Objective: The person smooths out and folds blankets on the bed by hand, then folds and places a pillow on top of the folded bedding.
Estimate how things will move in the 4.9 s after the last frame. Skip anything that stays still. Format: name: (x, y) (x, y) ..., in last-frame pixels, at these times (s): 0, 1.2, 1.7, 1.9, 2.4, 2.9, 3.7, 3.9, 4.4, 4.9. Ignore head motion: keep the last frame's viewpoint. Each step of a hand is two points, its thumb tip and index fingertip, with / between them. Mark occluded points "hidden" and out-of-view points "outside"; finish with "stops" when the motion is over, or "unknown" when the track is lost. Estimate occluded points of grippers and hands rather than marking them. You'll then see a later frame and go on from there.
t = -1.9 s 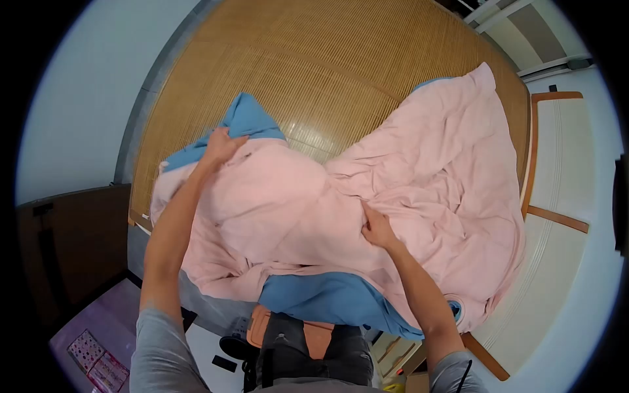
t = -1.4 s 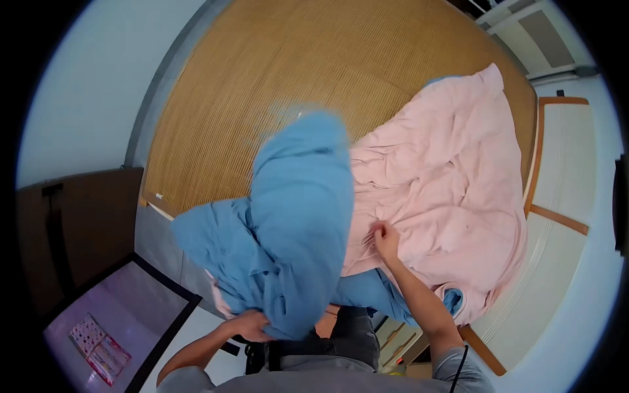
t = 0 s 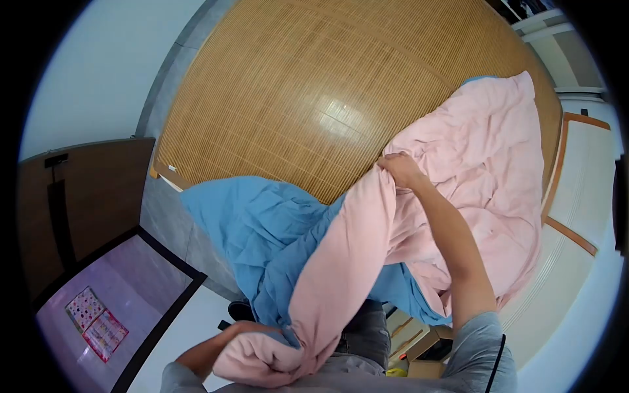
pink and blue quilt: (378, 211) (386, 120) (377, 119) (368, 121) (345, 133) (358, 138) (436, 198) (446, 204) (485, 256) (434, 173)
right hand: (393, 175)/(385, 165) (531, 35)/(537, 20) (402, 247)/(409, 227) (391, 277)/(410, 254) (375, 260)/(378, 253) (330, 256)/(330, 239) (432, 294)/(424, 294) (451, 313)/(437, 303) (498, 352)/(500, 342) (328, 366)/(323, 359)

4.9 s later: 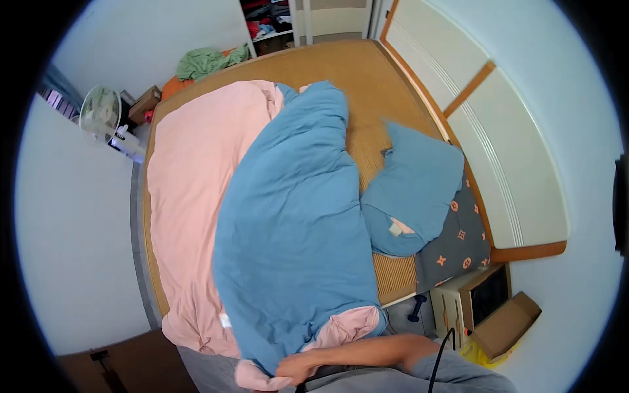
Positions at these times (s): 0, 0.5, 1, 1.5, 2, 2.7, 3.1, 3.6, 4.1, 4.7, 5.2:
pink and blue quilt: (270, 216) (250, 213) (326, 194) (309, 201) (279, 239) (257, 234) (255, 241) (241, 242) (279, 268) (272, 284) (262, 241)
left hand: (289, 358)/(289, 356) (250, 328)/(252, 331) (283, 318)/(279, 316) (298, 332)/(294, 332) (249, 335)/(266, 331) (242, 354)/(253, 344) (223, 348)/(229, 341) (128, 328)/(128, 322) (121, 377)/(126, 378) outside (150, 379)/(150, 382)
right hand: (293, 381)/(288, 377) (306, 318)/(305, 315) (521, 297)/(516, 302) (499, 287)/(497, 287) (586, 283)/(585, 274) (557, 273)/(557, 265) (549, 283)/(546, 276) (560, 223)/(556, 218) (583, 271)/(579, 266) (605, 266)/(600, 258) (573, 209)/(571, 207)

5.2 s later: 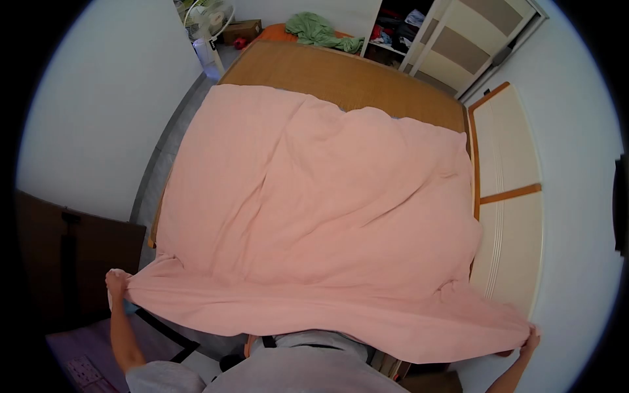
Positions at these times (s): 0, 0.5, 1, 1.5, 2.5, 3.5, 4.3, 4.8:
pink and blue quilt: (319, 216) (313, 182) (289, 185) (276, 188) hidden (262, 176) (325, 203) (348, 202)
left hand: (119, 271)/(116, 274) (179, 104)/(175, 99) (216, 183)/(206, 168) (226, 141)/(219, 125) unknown
right hand: (533, 325)/(532, 324) (538, 178)/(542, 179) (374, 215)/(371, 200) (317, 173)/(324, 150) unknown

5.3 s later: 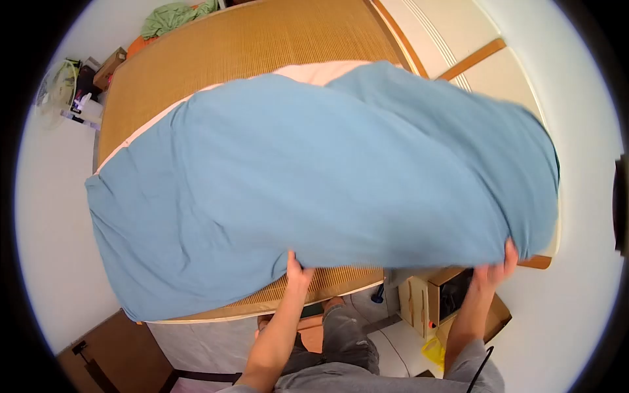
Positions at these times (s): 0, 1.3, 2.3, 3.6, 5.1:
pink and blue quilt: (310, 177) (306, 195) (315, 166) (307, 211) (252, 233)
left hand: (289, 245)/(302, 243) (291, 147)/(288, 112) (278, 86)/(270, 69) (337, 299)/(318, 272) (229, 310)/(216, 315)
right hand: (507, 244)/(498, 218) (407, 147)/(418, 139) (438, 108)/(448, 97) (545, 247)/(538, 246) (502, 238)/(499, 235)

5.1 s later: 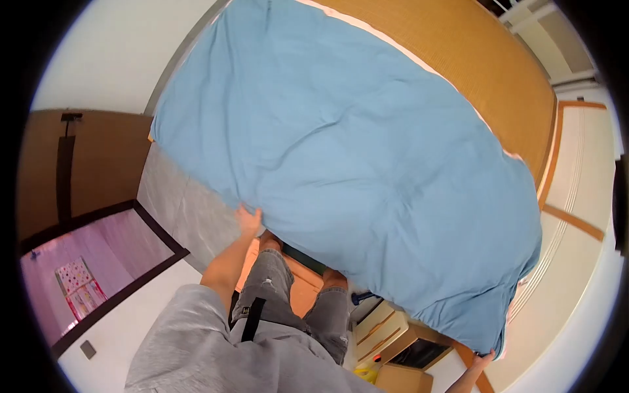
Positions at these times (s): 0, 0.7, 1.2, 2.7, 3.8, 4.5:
pink and blue quilt: (349, 167) (304, 135) (310, 126) (474, 251) (468, 251) (615, 226)
left hand: (261, 208)/(242, 200) (200, 153)/(204, 164) (179, 146)/(186, 147) (397, 261)/(413, 239) (397, 272)/(387, 258) unknown
right hand: (494, 348)/(490, 344) (296, 223)/(303, 210) (337, 246)/(337, 258) (413, 306)/(403, 300) (448, 338)/(443, 325) unknown

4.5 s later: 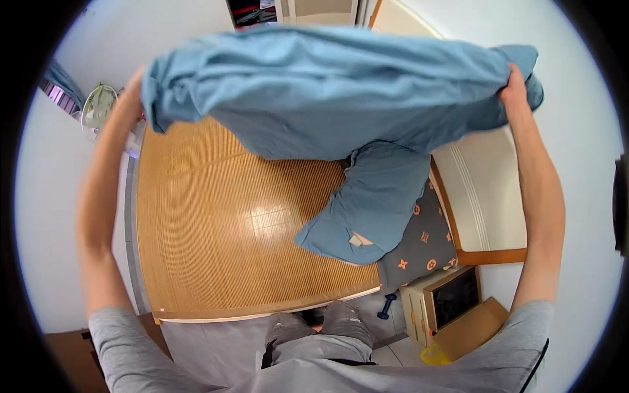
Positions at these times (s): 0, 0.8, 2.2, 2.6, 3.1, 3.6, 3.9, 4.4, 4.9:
pink and blue quilt: (334, 93) (216, 217) (230, 227) (212, 238) (207, 241) (225, 205) (264, 200) (266, 197) (270, 199)
left hand: (161, 66)/(174, 66) (152, 288)/(144, 286) (240, 260)/(227, 251) (179, 300)/(171, 302) (167, 291)/(171, 290) (211, 231)/(213, 220) (321, 226)/(321, 208) (295, 229)/(292, 216) (280, 232)/(269, 221)
right hand: (505, 66)/(495, 64) (308, 265)/(311, 261) (304, 257)/(307, 237) (222, 263)/(220, 247) (226, 264)/(222, 250) (254, 277)/(257, 268) (281, 289)/(284, 285) (288, 273)/(283, 265) (310, 227)/(314, 212)

